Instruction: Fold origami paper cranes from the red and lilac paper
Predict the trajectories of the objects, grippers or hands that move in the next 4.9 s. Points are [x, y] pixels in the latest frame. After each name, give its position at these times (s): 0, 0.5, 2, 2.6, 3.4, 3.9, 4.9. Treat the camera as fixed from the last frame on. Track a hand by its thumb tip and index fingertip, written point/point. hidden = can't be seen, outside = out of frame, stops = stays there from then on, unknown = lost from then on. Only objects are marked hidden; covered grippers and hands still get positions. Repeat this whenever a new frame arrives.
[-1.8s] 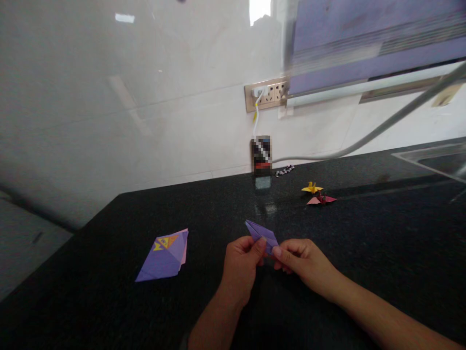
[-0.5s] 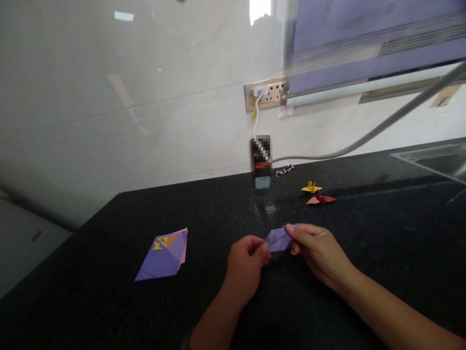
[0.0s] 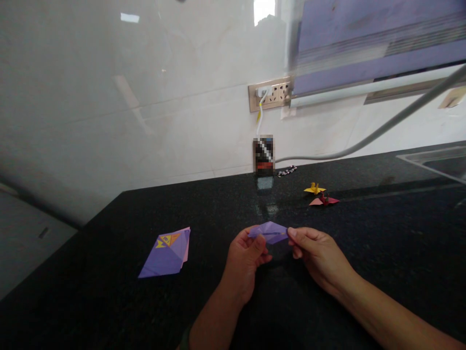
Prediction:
partly folded lilac origami paper: [270, 232] [280, 257] [270, 244] [269, 247] [270, 239] [277, 240] [280, 239]
left hand: [266, 235]/[264, 231] [284, 257]/[287, 266] [269, 238]/[272, 250] [268, 239]/[274, 244] [273, 241]/[285, 249] [279, 248]/[284, 247] [277, 246]/[281, 247]
right hand: [289, 231]/[289, 243] [280, 248]/[284, 258] [278, 249]/[278, 245] [285, 255]/[273, 253] [281, 252]/[274, 250] [282, 238]/[277, 233] [282, 237]/[276, 232]

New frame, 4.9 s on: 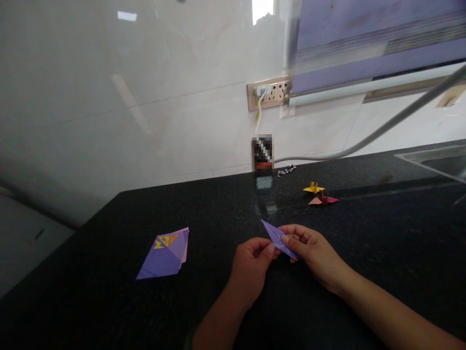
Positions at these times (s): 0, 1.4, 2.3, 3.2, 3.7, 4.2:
partly folded lilac origami paper: [280, 239] [271, 239] [270, 251] stops
left hand: [276, 246]/[281, 248] [277, 248]/[280, 242] [271, 251]/[268, 243] [265, 266]/[271, 263] [266, 263]/[270, 264] [265, 261]/[271, 263]
right hand: [282, 237]/[276, 232] [284, 247]/[277, 244] [282, 257]/[276, 261] [277, 261]/[271, 263] [280, 255]/[277, 262] [278, 257]/[275, 261]

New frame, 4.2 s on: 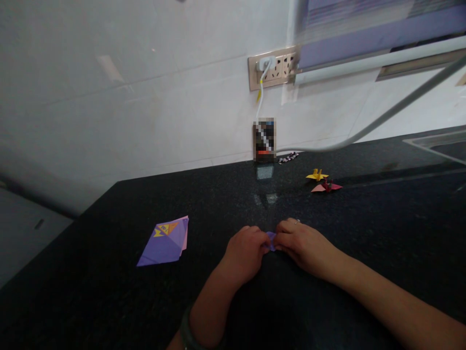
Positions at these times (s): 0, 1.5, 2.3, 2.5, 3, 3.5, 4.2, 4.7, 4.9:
left hand: [266, 248]/[272, 250] [269, 243]/[271, 249] [270, 244]/[272, 248] [271, 246]/[273, 249] [269, 245]/[272, 249] [268, 244]/[270, 248] [267, 244]/[270, 247] [264, 264]/[280, 255] [265, 264]/[279, 255]

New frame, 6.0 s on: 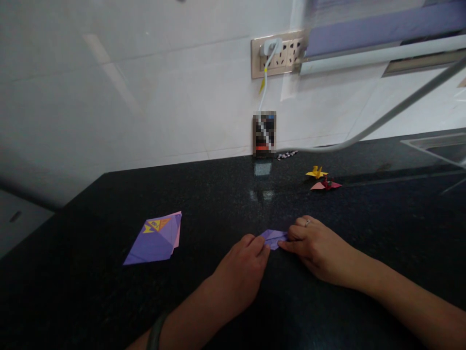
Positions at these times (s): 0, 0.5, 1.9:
partly folded lilac origami paper: [273, 239] [272, 237] [271, 251]
left hand: [263, 261]/[275, 252] [261, 261]/[275, 251] [252, 250]/[266, 236]

